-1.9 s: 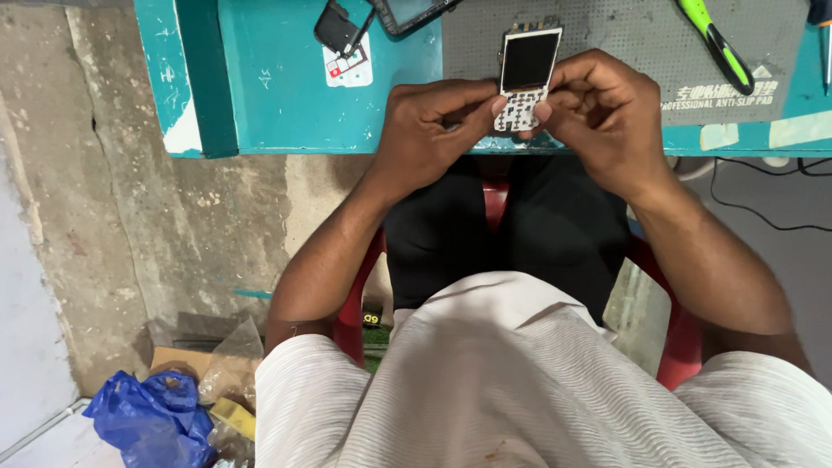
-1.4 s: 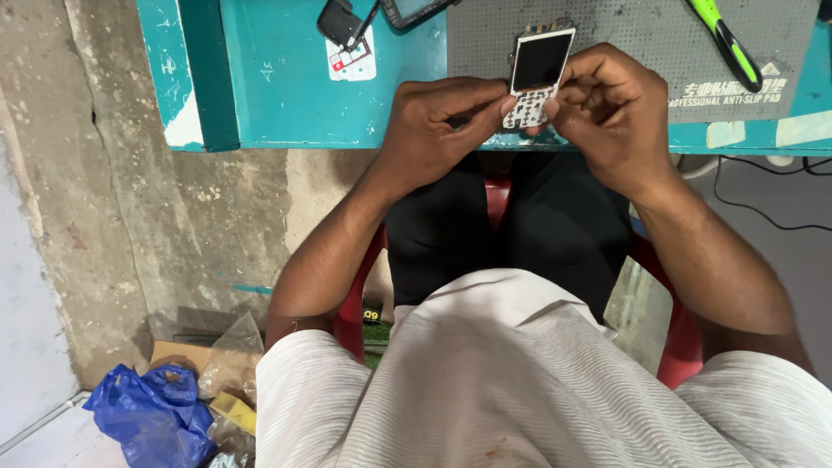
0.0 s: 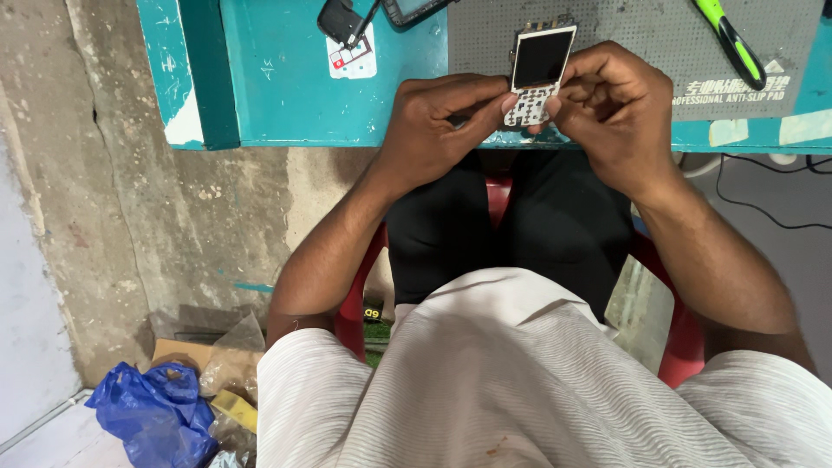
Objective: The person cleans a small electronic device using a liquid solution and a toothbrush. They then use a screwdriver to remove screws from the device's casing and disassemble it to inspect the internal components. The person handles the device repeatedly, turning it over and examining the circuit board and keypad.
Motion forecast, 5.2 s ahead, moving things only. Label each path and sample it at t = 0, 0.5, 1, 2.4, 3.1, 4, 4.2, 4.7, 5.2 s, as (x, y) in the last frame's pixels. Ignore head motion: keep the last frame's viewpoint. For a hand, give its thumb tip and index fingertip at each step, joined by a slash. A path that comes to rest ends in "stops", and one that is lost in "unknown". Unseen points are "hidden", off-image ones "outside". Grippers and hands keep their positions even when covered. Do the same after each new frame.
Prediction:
left hand: (512, 105)/(516, 89) (513, 105)/(516, 89) (512, 107)/(516, 91) (513, 105)/(517, 93) (512, 106)/(517, 91) (511, 105)/(516, 91) (511, 106)/(516, 92) (512, 105)/(518, 87) (501, 99)/(491, 15)

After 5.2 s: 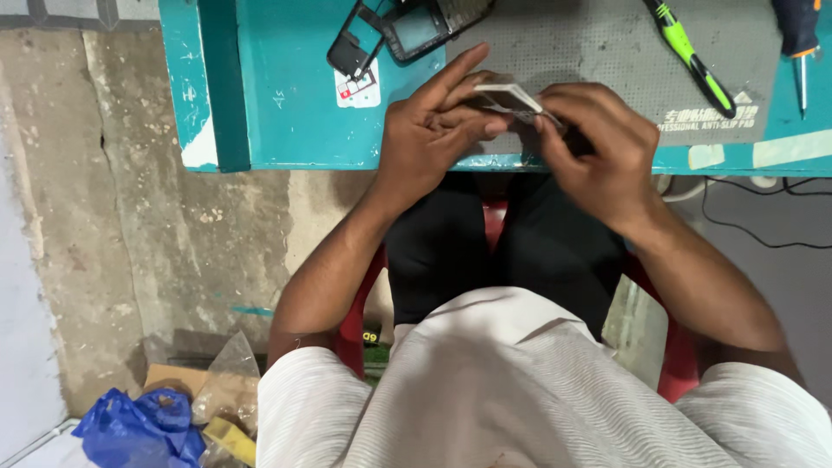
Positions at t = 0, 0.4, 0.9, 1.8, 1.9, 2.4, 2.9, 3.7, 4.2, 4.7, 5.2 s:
small phone circuit board with screen and keypad: (517, 105) (499, 101) (495, 112) (424, 108) (418, 108) (421, 116) (419, 116) (426, 119) (432, 117) stops
clear spray bottle: hidden hidden hidden hidden hidden outside outside (742, 47) (749, 53) (681, 102) (553, 182)
left hand: (493, 127)/(484, 55) (486, 123)/(479, 59) (466, 91)/(468, 88) (380, 40)/(441, 38) (372, 31)/(443, 36) (369, 31)/(445, 43) (370, 33)/(443, 48) (379, 35)/(450, 52) (384, 30)/(454, 48) (394, 45)/(467, 53) (390, 51)/(468, 51)
right hand: (539, 116)/(545, 102) (536, 126)/(553, 96) (696, 75)/(687, 34) (736, 64)/(737, 29) (740, 60)/(739, 27) outside unknown

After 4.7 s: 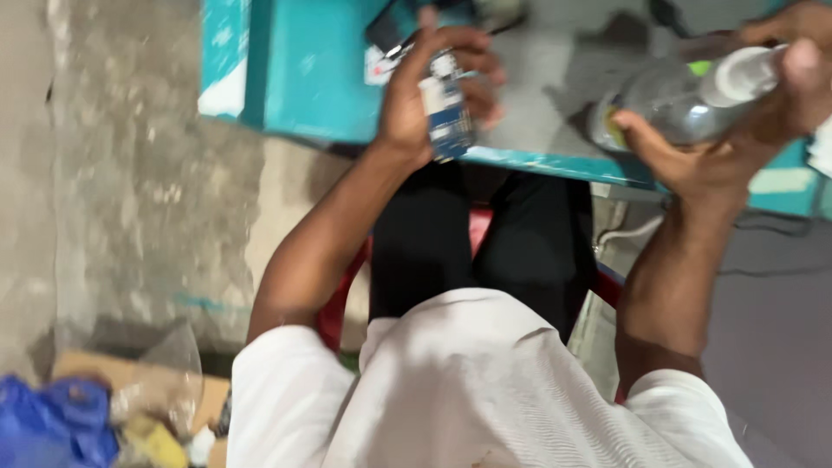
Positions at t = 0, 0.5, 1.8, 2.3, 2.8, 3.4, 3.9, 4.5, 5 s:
small phone circuit board with screen and keypad: (445, 107) (339, 126) (579, 54) (599, 49) (581, 42) (409, 64) (372, 139) (429, 132) (630, 72)
clear spray bottle: (679, 104) (562, 166) hidden hidden hidden hidden hidden hidden hidden
left hand: (416, 23)/(482, 45) (417, 25)/(488, 40) (463, 67)/(442, 57) (473, 69)/(451, 58) (461, 61)/(447, 55) (352, 45)/(339, 57) (334, 112)/(320, 122) (381, 88)/(371, 97) (567, 82)/(537, 31)
right hand: (606, 117)/(777, 69) (509, 160)/(551, 69) unknown

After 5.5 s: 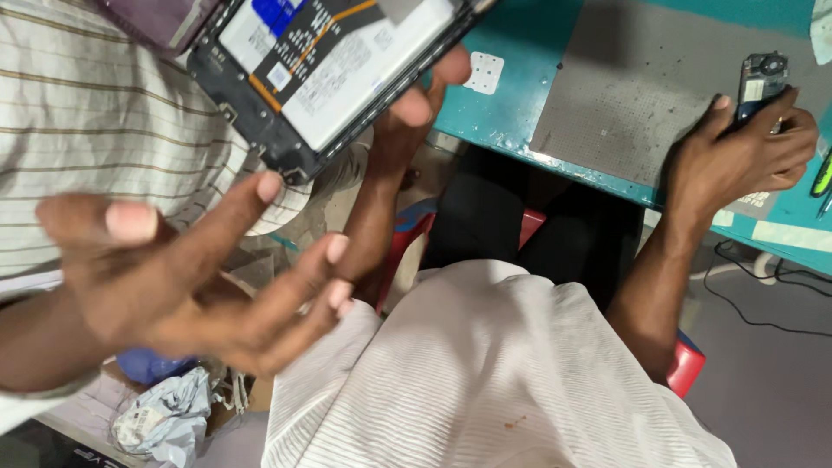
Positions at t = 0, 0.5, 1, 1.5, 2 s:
small phone circuit board with screen and keypad: (759, 94) (741, 102) (732, 109) (706, 103) (778, 111)
left hand: (284, 269)/(280, 257) (323, 191)/(332, 175) (325, 172)/(325, 94) (309, 47)/(429, 86) (387, 11)/(471, 60)
right hand: (726, 110)/(790, 88) (710, 107)/(770, 96) (701, 114)/(761, 94) (683, 105)/(741, 86) unknown

